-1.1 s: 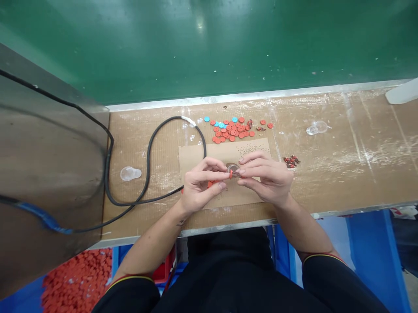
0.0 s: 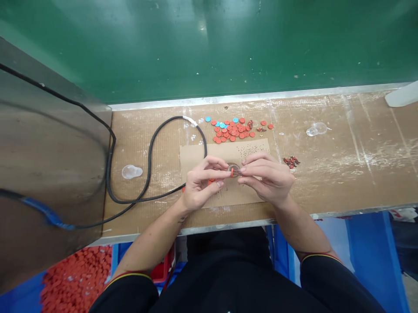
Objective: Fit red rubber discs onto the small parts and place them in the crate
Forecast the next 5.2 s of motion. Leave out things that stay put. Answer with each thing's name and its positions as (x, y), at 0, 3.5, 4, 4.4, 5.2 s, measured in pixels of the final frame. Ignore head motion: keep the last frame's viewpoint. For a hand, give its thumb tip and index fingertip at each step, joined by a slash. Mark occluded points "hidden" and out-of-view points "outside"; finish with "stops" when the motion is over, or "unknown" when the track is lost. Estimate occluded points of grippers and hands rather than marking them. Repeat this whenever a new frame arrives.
red rubber disc: hidden hidden hidden (201, 159) (201, 150)
small dark red part: hidden hidden hidden (298, 166) (249, 158)
left hand: (223, 183)/(231, 176) (216, 171)/(215, 174) (208, 161)/(211, 157) (203, 160)/(200, 152) (204, 152)/(201, 143)
right hand: (235, 182)/(236, 174) (399, 223)/(405, 222) (288, 166)/(284, 166) (295, 167)/(296, 168) (252, 159)/(247, 155)

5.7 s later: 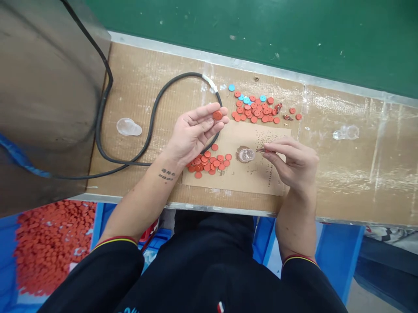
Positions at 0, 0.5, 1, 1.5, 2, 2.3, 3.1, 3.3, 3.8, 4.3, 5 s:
red rubber disc: (217, 115) (217, 116) (218, 117) (218, 119) (217, 121) (217, 119) (215, 121) (214, 122) (214, 122) (215, 122) (239, 146)
small dark red part: (263, 150) (258, 154) (258, 154) (259, 155) (258, 155) (258, 154) (253, 154) (253, 155) (252, 155) (252, 155) (280, 153)
left hand: (220, 118)/(216, 107) (219, 114)/(217, 108) (216, 116)/(215, 111) (219, 118)/(214, 115) (219, 118)/(211, 116) (218, 115)/(212, 115) (215, 114)/(212, 113) (214, 115)/(212, 114) (215, 116)/(212, 114) (216, 115)/(213, 113) (244, 147)/(241, 141)
right hand: (261, 153)/(259, 149) (255, 156)/(254, 153) (256, 156)/(254, 156) (256, 160)/(258, 157) (255, 159)/(258, 155) (254, 159)/(258, 156) (249, 158)/(250, 156) (248, 159)/(251, 157) (249, 158)/(250, 156) (248, 159)/(249, 156) (276, 157)/(289, 155)

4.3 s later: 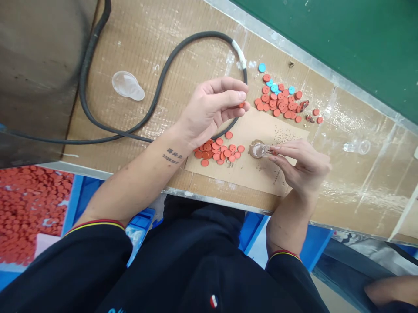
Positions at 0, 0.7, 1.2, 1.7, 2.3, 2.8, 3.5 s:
red rubber disc: (242, 104) (280, 140) (284, 154) (286, 159) (284, 157) (282, 155) (287, 157)
small dark red part: (271, 151) (313, 157) (313, 160) (308, 166) (294, 163) (288, 160) (289, 160)
left hand: (245, 96)/(245, 92) (293, 143)/(281, 134) (291, 162)/(285, 146) (292, 167)/(274, 159) (293, 167)/(275, 159) (291, 168)/(273, 156) (295, 173)/(283, 159)
right hand: (265, 155)/(268, 153) (305, 160)/(326, 161) (303, 165)/(325, 161) (293, 166)/(325, 165) (279, 162)/(306, 163) (275, 159)/(299, 160) (280, 161)/(291, 170)

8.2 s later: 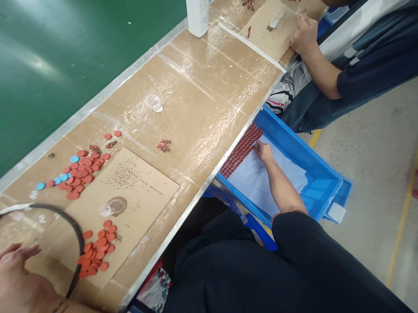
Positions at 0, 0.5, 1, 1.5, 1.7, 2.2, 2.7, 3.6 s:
red rubber disc: hidden (266, 140) (175, 223) (152, 262) (147, 275) (142, 284) (142, 283) (143, 288)
small dark red part: (255, 147) (272, 140) (183, 214) (159, 250) (153, 264) (148, 273) (150, 272) (149, 279)
right hand: (250, 146)/(253, 145) (268, 137)/(271, 136) (180, 222)/(186, 211) (156, 258)/(157, 254) (156, 265)/(149, 273) (149, 274)/(141, 286) (150, 274)/(142, 281) (148, 281)/(145, 294)

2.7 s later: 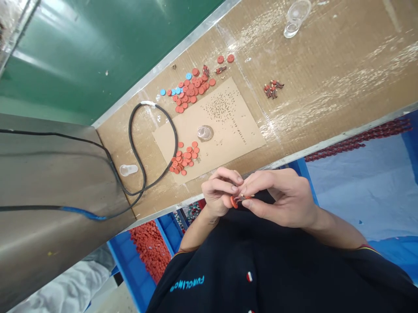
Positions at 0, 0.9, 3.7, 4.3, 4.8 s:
left hand: (225, 206)/(236, 196) (235, 210)/(236, 200) unknown
right hand: (241, 199)/(241, 200) (239, 203)/(242, 212) outside (275, 85)/(268, 86) (249, 65)/(245, 49)

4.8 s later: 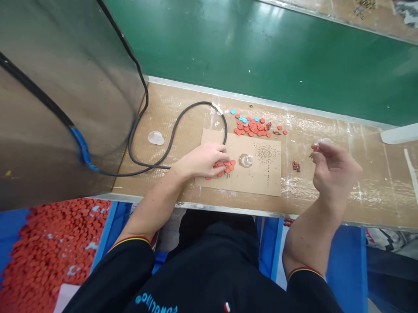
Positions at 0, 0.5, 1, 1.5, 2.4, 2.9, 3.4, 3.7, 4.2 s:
red rubber disc: hidden hidden (222, 142) (217, 134) (217, 131) (239, 152) (242, 155) stops
small dark red part: (315, 149) (265, 150) (257, 156) (252, 157) (258, 156) (274, 156) (273, 159) (265, 160) (255, 158)
left hand: (223, 166)/(224, 167) (223, 162)/(221, 169) (225, 138)/(227, 142) (219, 135)/(219, 131) (222, 134)/(219, 129) (242, 154)/(240, 150) (245, 160)/(242, 153) stops
right hand: (310, 151)/(313, 143) (262, 155)/(262, 153) (254, 159)/(254, 159) (250, 160)/(251, 159) (254, 160)/(259, 158) (269, 160)/(281, 160) (270, 161)/(278, 163) (265, 163)/(268, 160) (253, 163)/(259, 159)

